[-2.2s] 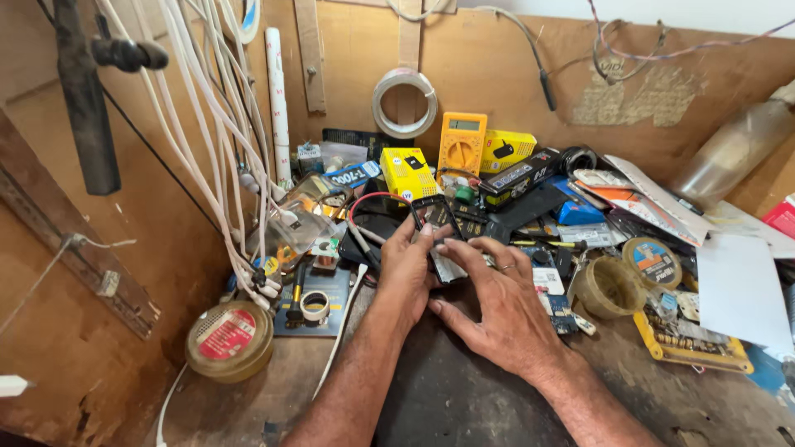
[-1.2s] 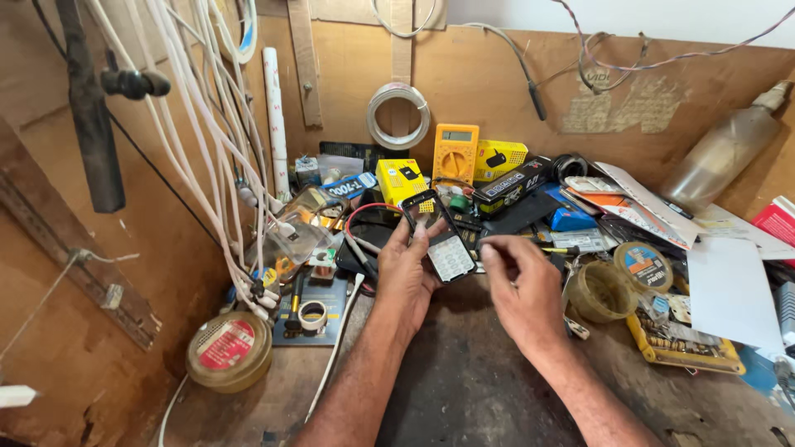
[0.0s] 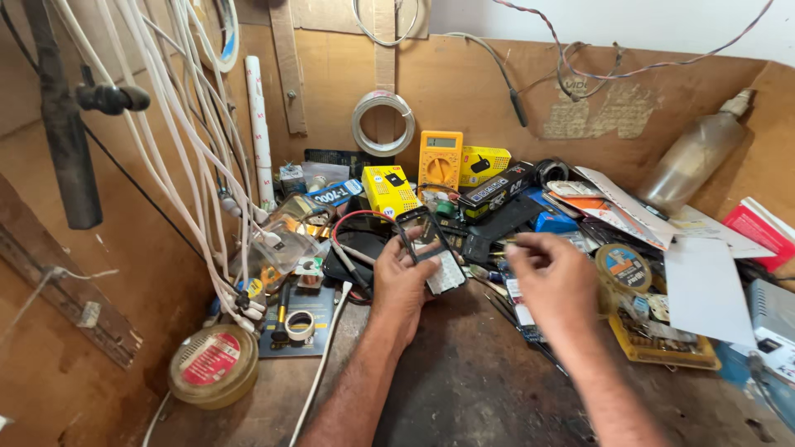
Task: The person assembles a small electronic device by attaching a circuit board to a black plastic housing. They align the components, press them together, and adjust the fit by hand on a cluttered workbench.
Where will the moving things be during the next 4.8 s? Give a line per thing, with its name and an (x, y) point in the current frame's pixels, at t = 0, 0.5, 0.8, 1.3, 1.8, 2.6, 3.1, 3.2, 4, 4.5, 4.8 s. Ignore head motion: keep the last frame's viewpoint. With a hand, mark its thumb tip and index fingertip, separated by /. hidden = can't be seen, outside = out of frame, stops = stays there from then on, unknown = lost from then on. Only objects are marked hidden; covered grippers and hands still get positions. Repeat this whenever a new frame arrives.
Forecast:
black phone front housing with keypad: (430, 251) (423, 255) (426, 256) (428, 257) (420, 257) (420, 267) (422, 266) (422, 266) (415, 259) (422, 263) (425, 267)
blue circuit board with white label: (520, 307) (520, 307) (492, 283) (447, 259) (412, 252) (408, 258) (409, 257) (409, 257) (402, 254) (405, 262) (410, 266)
left hand: (434, 259)/(420, 230) (420, 244)/(416, 233) (408, 239)/(416, 234) (390, 241)/(415, 234) (396, 243)/(412, 225) (407, 251)/(406, 224) (409, 254)/(406, 225) (408, 253)/(406, 226) (410, 253)/(402, 225) (412, 245)/(403, 223) (422, 252)/(405, 228)
right hand: (509, 250)/(516, 244) (501, 294)/(524, 298) (498, 299)/(521, 296) (457, 276)/(480, 253) (423, 266)/(439, 255) (417, 264)/(435, 252) (417, 264)/(433, 254) (417, 264)/(435, 255) (412, 258)/(426, 241) (462, 273)/(458, 277) (456, 282)/(455, 280)

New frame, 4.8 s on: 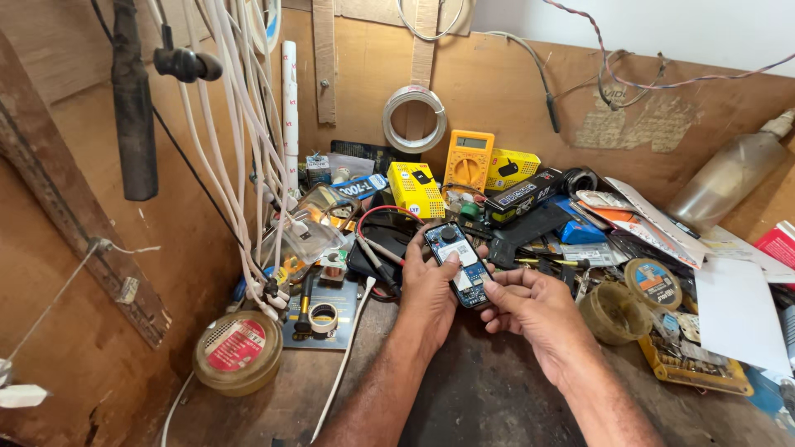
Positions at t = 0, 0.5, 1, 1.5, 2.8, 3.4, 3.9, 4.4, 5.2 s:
black phone front housing with keypad: (457, 267) (454, 273) (464, 267) (471, 262) (504, 276) (494, 272) (461, 264) stops
blue circuit board with white label: (460, 264) (455, 271) (467, 265) (472, 260) (506, 274) (496, 270) (462, 262) stops
black inner phone frame: (561, 278) (561, 278) (561, 278) (561, 278) hidden hidden hidden hidden (508, 265)
left hand: (456, 252)/(438, 226) (457, 256)/(442, 227) (469, 265)/(457, 232) (479, 271)/(467, 237) (480, 271)/(471, 265) (486, 279)/(481, 267) (464, 267)/(455, 243) (441, 246)/(458, 241) (427, 233)/(458, 239)
right hand: (490, 285)/(487, 283) (485, 290)/(485, 295) (490, 287)/(490, 287) (501, 276)/(501, 278) (501, 268)/(519, 242) (518, 256)/(534, 236) (543, 285)/(544, 245) (544, 297)/(545, 252) (537, 270)/(506, 267)

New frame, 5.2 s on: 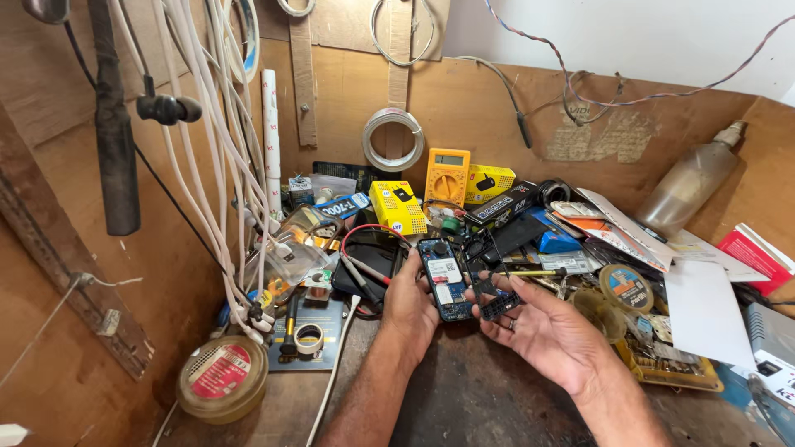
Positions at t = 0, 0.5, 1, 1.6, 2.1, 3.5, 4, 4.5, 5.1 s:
black phone front housing with keypad: (445, 281) (437, 283) (440, 277) (445, 272) (444, 273) (438, 290) (468, 322) (483, 285) (483, 286)
blue circuit board with white label: (446, 278) (438, 280) (445, 272) (445, 266) (443, 268) (437, 285) (473, 317) (488, 283) (487, 285)
black inner phone frame: (489, 277) (454, 275) (445, 271) (445, 270) (444, 272) (440, 287) (471, 320) (485, 284) (485, 284)
left hand: (410, 249)/(441, 253) (398, 248)/(435, 249) (400, 246)/(437, 249) (432, 257)/(441, 247) (420, 239)/(426, 243) (424, 248)/(426, 235) (481, 292)/(467, 251) (468, 278)/(474, 272) (464, 289)/(471, 271)
right hand: (517, 280)/(488, 279) (451, 298)/(480, 270) (436, 299)/(463, 273) (474, 279)/(471, 279) (462, 300)/(467, 281) (461, 294)/(457, 294) (496, 274)/(485, 281) (530, 267)/(525, 262) (505, 278)/(511, 255)

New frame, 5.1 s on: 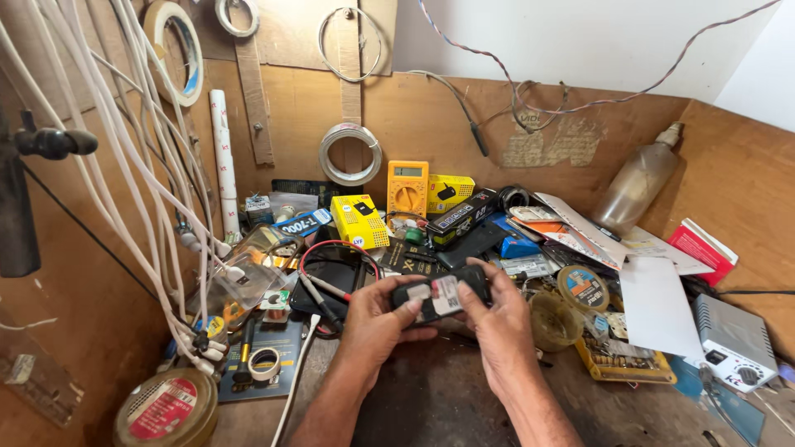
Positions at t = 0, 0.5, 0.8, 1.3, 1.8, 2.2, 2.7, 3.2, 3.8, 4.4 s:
black phone front housing with keypad: (440, 296) (438, 297) (437, 295) (424, 283) (414, 264) (414, 267) (412, 275) (409, 283) (408, 284) (397, 278)
blue circuit board with white label: (443, 294) (440, 295) (440, 294) (424, 280) (413, 259) (413, 262) (412, 270) (407, 278) (407, 278) hidden
black inner phone frame: (440, 294) (438, 295) (437, 294) (424, 282) (414, 262) (414, 266) (412, 273) (409, 281) (408, 283) (392, 269)
black phone back cover: (473, 245) (473, 245) (473, 245) (473, 245) (473, 245) (473, 245) (473, 245) (473, 245) (469, 244) (417, 275)
left hand: (421, 300)/(428, 281) (424, 308)/(425, 289) (426, 315)/(427, 291) (422, 303)/(423, 287) (418, 283)/(411, 276) (392, 267)/(411, 266) (406, 272)/(408, 253) (390, 264)/(404, 259) (381, 258)/(408, 260) (375, 260)/(401, 257)
right hand: (460, 286)/(466, 262) (459, 293)/(468, 267) (460, 290)/(469, 266) (446, 284)/(458, 261) (429, 302)/(426, 292) (432, 298)/(425, 296) (427, 300)/(427, 298) (485, 241)/(491, 247) (468, 246)/(484, 256) (428, 273)/(431, 264)

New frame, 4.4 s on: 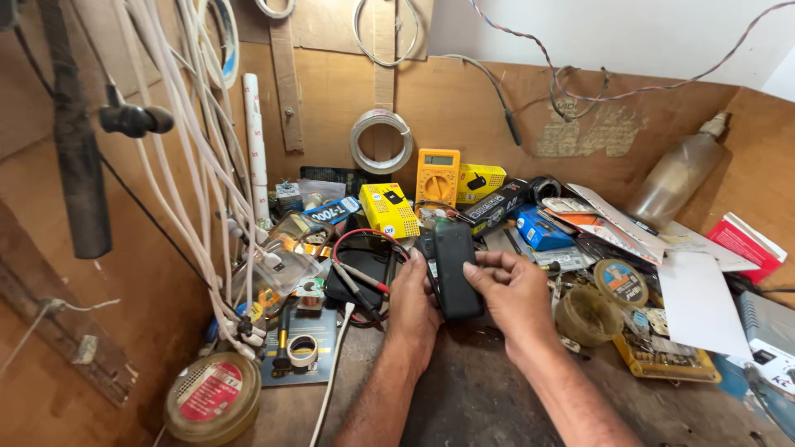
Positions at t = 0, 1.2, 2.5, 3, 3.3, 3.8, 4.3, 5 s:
black phone front housing with keypad: (435, 273) (443, 276) (426, 281) (420, 282) (418, 284) (441, 275) (472, 275) (473, 270)
black phone back cover: (456, 271) (444, 273) (427, 279) (421, 278) (419, 280) (442, 273) (473, 273) (473, 268)
left hand: (414, 254)/(438, 252) (440, 268)/(436, 250) (404, 239)/(403, 222) (366, 247)/(389, 236) (359, 241)/(392, 234) (428, 255)/(420, 233) (464, 282)/(447, 240) (471, 284)/(448, 251)
right hand: (468, 268)/(469, 260) (440, 306)/(458, 260) (452, 291)/(446, 291) (428, 320)/(431, 280) (433, 314)/(430, 282) (444, 304)/(459, 259) (472, 292)/(487, 261) (604, 312)/(594, 287)

